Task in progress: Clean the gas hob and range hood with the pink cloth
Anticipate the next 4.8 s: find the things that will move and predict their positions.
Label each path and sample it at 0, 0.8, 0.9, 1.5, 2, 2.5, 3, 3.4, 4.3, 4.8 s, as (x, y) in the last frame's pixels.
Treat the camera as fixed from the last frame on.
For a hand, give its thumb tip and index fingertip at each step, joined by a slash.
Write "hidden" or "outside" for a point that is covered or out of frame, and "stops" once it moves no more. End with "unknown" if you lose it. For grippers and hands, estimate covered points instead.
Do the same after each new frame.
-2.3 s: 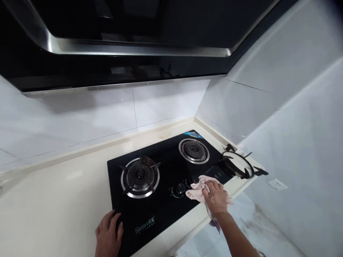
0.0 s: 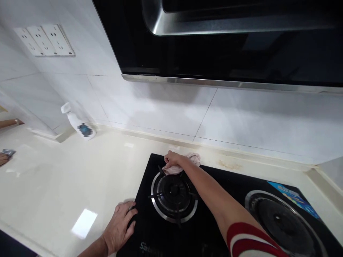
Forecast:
pink cloth: (182, 163) (193, 175) (199, 179) (223, 226) (224, 226) (219, 199) (229, 201) (230, 236) (215, 209) (245, 244)
right hand: (165, 169)/(166, 164) (179, 161)/(181, 161) (186, 161)/(189, 162) (204, 195)/(205, 196) (208, 204)/(204, 194) (216, 177)/(210, 171) (231, 185)/(239, 184) (221, 205)/(220, 201) (205, 182)/(203, 185) (252, 233)/(253, 226)

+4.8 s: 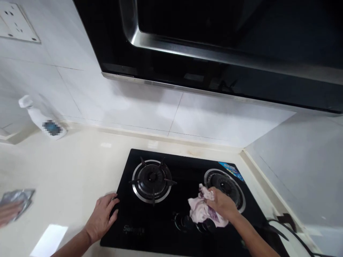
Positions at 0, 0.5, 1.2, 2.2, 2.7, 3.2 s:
pink cloth: (204, 208) (194, 187) (176, 208) (200, 177) (193, 196) (225, 229)
right hand: (208, 198)/(209, 194) (197, 191)/(199, 185) (164, 220)/(162, 206) (197, 163)/(205, 161) (190, 201)/(188, 184) (225, 237)/(218, 216)

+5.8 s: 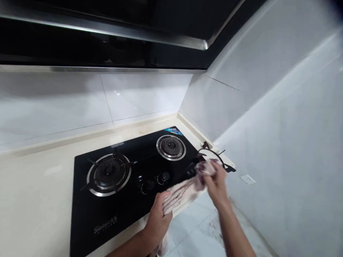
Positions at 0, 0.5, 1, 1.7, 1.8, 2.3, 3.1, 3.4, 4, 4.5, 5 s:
pink cloth: (185, 191) (184, 197) (173, 205) (138, 216) (138, 212) (134, 231) (118, 222) (119, 236) (118, 254) (148, 194) (171, 218)
left hand: (166, 215)/(169, 194) (166, 218)/(175, 211) (150, 211)/(157, 202) (114, 226)/(120, 216) (115, 229)/(122, 217) (106, 236)/(113, 223) (90, 238)/(94, 227) (91, 239)/(96, 227) (115, 240)/(122, 222) (101, 229)/(104, 219) (101, 229)/(105, 219)
right hand: (204, 172)/(205, 161) (196, 184)/(195, 184) (193, 184)/(193, 173) (151, 176)/(153, 170) (150, 171)/(150, 165) (157, 203)/(154, 198) (132, 187)/(139, 176) (138, 219)/(146, 200) (116, 248)/(125, 219) (147, 186)/(149, 177) (172, 207)/(172, 205)

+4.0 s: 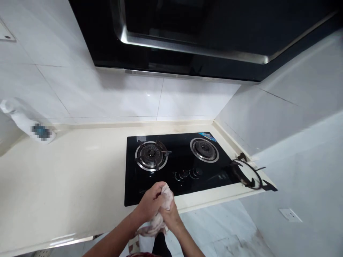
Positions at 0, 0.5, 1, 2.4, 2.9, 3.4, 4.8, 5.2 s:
pink cloth: (161, 207) (182, 178) (201, 203) (185, 149) (181, 163) (186, 167) (236, 226) (197, 152)
left hand: (163, 194)/(167, 186) (145, 189)/(147, 184) (145, 189)/(147, 184) (145, 189)/(147, 184) (145, 189)/(147, 184) (146, 189)/(147, 184) stops
right hand: (158, 204)/(163, 189) (183, 171)/(184, 165) (204, 194)/(202, 194) (182, 148)/(186, 144) (186, 166)/(185, 163) (193, 176)/(190, 168) (240, 219)/(238, 208) (200, 147)/(198, 141)

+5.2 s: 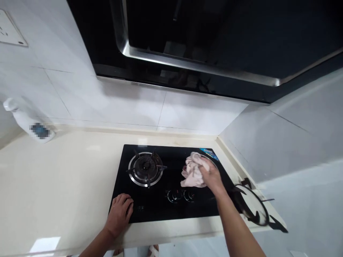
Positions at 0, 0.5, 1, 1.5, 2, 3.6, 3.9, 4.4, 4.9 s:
pink cloth: (195, 171) (180, 178) (183, 161) (177, 171) (208, 197) outside (116, 220) (139, 210) (133, 208)
left hand: (132, 204)/(134, 202) (131, 203)/(134, 201) (130, 203)/(133, 200) (129, 203)/(132, 200) (131, 202)/(133, 199) outside/(71, 244) (107, 229)/(112, 205) (133, 223)/(132, 204) (113, 243)/(118, 223)
right hand: (199, 166)/(197, 159) (185, 189)/(180, 179) (182, 155)/(186, 151) (176, 181)/(168, 169) (209, 205)/(199, 196) (71, 246)/(72, 234) (118, 222)/(123, 206) (156, 223)/(160, 209) (125, 210)/(135, 195)

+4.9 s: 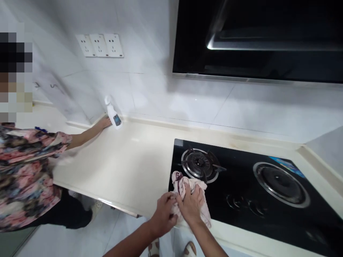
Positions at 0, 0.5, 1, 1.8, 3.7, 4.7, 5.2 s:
pink cloth: (189, 196) (159, 200) (209, 230) (236, 152) hidden (298, 202) outside
left hand: (173, 219)/(178, 204) (144, 218)/(147, 205) (154, 198)/(159, 195) (179, 190)/(179, 185) (180, 190)/(178, 185) stops
right hand: (179, 195)/(188, 185) (147, 219)/(151, 200) (218, 237)/(221, 227) (227, 151)/(231, 147) unknown

